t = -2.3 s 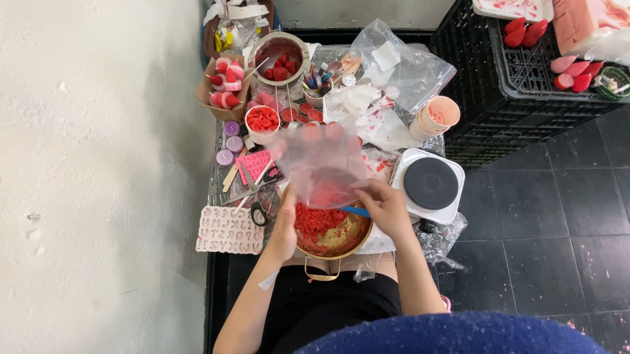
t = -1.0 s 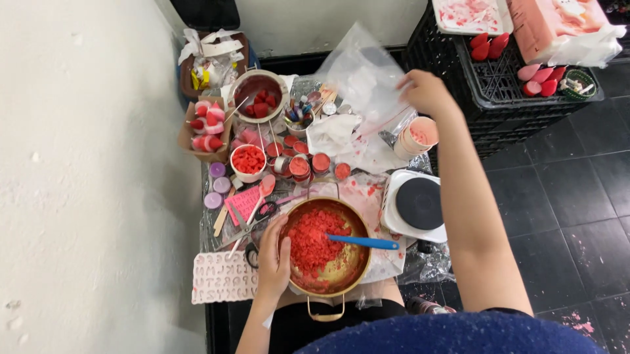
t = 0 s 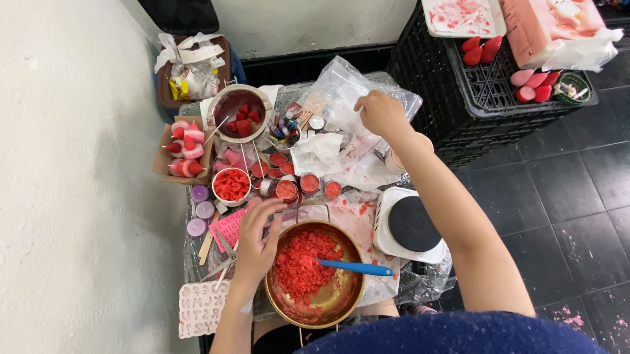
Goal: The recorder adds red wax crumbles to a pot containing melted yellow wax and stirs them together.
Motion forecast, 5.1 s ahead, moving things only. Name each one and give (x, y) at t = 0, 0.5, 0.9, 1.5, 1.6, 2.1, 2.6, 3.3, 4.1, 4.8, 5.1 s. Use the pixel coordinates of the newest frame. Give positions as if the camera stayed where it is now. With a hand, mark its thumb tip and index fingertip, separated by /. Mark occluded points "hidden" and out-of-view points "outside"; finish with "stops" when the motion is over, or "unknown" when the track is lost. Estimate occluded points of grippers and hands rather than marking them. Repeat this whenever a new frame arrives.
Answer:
gold two-handled pot of red wax: (314, 274) (314, 274) (314, 274) (314, 274) (314, 274) (314, 274) (320, 269) (333, 258) (371, 229) (422, 208) (423, 211)
blue silicone spatula: (354, 266) (354, 266) (354, 266) (354, 266) (352, 273) (354, 268) (358, 268) (381, 264) (418, 246) (472, 224) (476, 228)
crumpled white paper towel: (317, 153) (310, 159) (305, 159) (295, 159) (283, 157) stops
left hand: (280, 218)/(283, 207) (317, 177)/(307, 156) (321, 172)/(296, 161) (295, 169)/(283, 162) (292, 196)/(280, 182) (288, 281)/(276, 255) (281, 283)/(273, 263) (278, 279)/(268, 249) (285, 271)/(273, 248) (337, 273)/(322, 241) (327, 260)/(314, 235)
right hand: (367, 111)/(358, 112) (308, 159)/(302, 157) (345, 152)/(332, 135) (356, 245)/(342, 232) (357, 268)/(346, 257) (371, 268)/(367, 250) (371, 264)/(370, 263) (375, 273)/(378, 246) (410, 268)/(410, 254) (466, 227)/(458, 220) (486, 229)/(480, 216)

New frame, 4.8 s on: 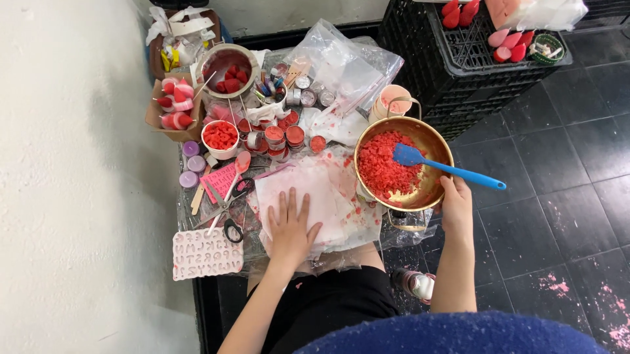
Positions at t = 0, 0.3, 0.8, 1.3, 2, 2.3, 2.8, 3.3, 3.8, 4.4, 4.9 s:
gold two-handled pot of red wax: (404, 163) (404, 165) (403, 164) (409, 169) (404, 152) stops
blue silicone spatula: (448, 169) (451, 171) (452, 173) (415, 119) (415, 119) (415, 119) (415, 119) (415, 119) (415, 119) (416, 125) (442, 180)
left hand: (321, 224)/(307, 194) (312, 212)/(300, 189) (351, 155)/(350, 143) (363, 167)/(366, 163) (379, 202)/(380, 185) (344, 146)/(334, 123) (349, 157)/(345, 133) (350, 161)/(341, 135) (350, 167)/(342, 144) (346, 168)/(339, 145) (345, 163)/(343, 147)
right hand: (444, 177)/(437, 171) (462, 176)/(457, 165) (467, 175)/(458, 175) (416, 221)/(421, 215) (402, 221)/(405, 217) (407, 217)/(387, 228) (424, 212)/(413, 213) (401, 216)/(391, 219) (464, 131)/(466, 124) (430, 106)/(424, 108) (463, 190)/(453, 196)

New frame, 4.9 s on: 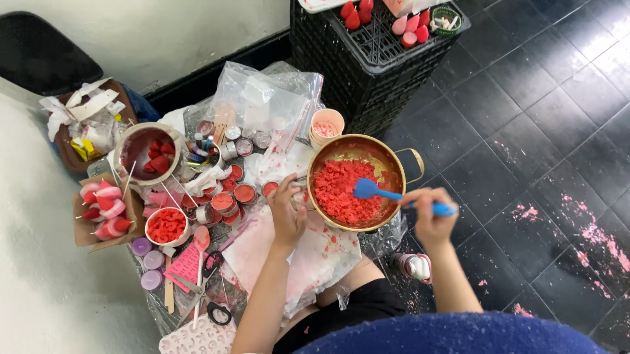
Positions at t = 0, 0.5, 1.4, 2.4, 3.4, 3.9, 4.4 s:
blue silicone spatula: (402, 198) (400, 205) (411, 189) (412, 190) (412, 192) (430, 177) (435, 182)
left hand: (305, 202)/(297, 187) (316, 207)/(295, 181) (314, 206)/(295, 184) (314, 204)/(294, 182) (305, 201)/(291, 182) stops
right hand: (424, 195)/(417, 201) (426, 201)/(413, 210) (441, 181)/(424, 190) (438, 170)/(422, 189) (435, 180)/(422, 195) (481, 183)/(448, 187) (489, 189)/(454, 190)

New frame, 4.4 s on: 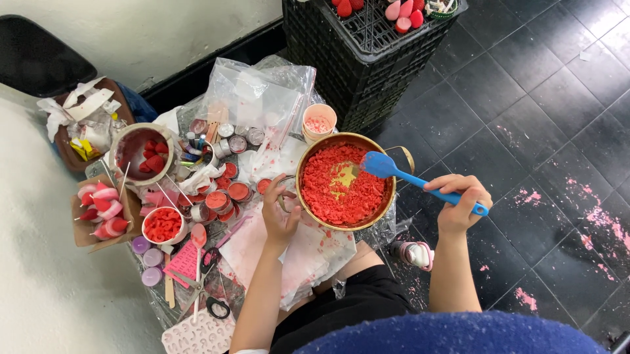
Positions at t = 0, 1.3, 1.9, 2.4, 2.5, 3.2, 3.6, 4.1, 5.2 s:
blue silicone spatula: (423, 184) (404, 184) (416, 183) (398, 193) (418, 195) (375, 204) (397, 191) (410, 178) (376, 180)
left hand: (298, 203)/(282, 186) (303, 207)/(283, 186) (301, 205)/(282, 186) (311, 215)/(286, 187) (309, 215)/(285, 188) (312, 213)/(286, 190) (311, 212)/(286, 190) stops
right hand: (479, 188)/(444, 188) (439, 176)/(422, 186) (449, 172)/(432, 184) (427, 183)/(413, 191) (462, 180)/(435, 191) (391, 196)/(381, 205) (427, 184)/(413, 194) (432, 186)/(423, 189) (397, 180)/(388, 183)

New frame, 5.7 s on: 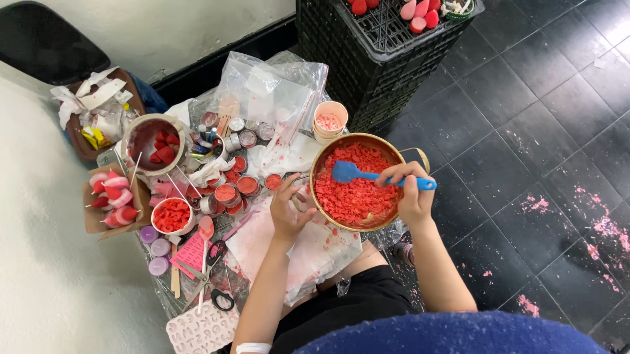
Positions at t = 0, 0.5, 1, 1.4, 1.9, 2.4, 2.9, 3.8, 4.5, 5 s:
blue silicone spatula: (383, 177) (373, 192) (396, 190) (402, 189) (433, 188) (443, 198) (411, 196) (402, 190) (409, 183) (426, 173)
right hand: (410, 173)/(396, 181) (405, 178)/(390, 189) (435, 175)/(415, 185) (429, 178)/(414, 188) (477, 181)/(452, 188) (487, 196)/(461, 199) (432, 187)/(419, 197) (425, 174)/(411, 188) (426, 167)/(412, 181) (438, 164)/(429, 170)

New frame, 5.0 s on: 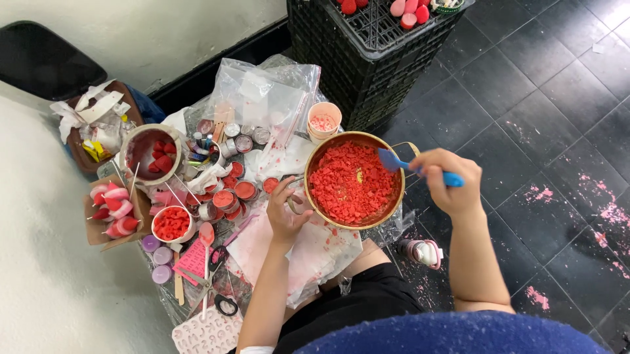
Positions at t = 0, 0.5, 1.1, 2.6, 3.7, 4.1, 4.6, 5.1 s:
blue silicone spatula: (418, 169) (425, 171) (430, 182) (413, 191) (389, 180) (390, 192) (400, 176) (403, 189)
right hand: (430, 159)/(422, 166) (437, 158)/(434, 161) (447, 150)/(438, 172) (437, 168)/(422, 185) (403, 169)/(398, 180) (404, 173)/(398, 186) (421, 160)/(409, 171) (423, 166)/(414, 182)

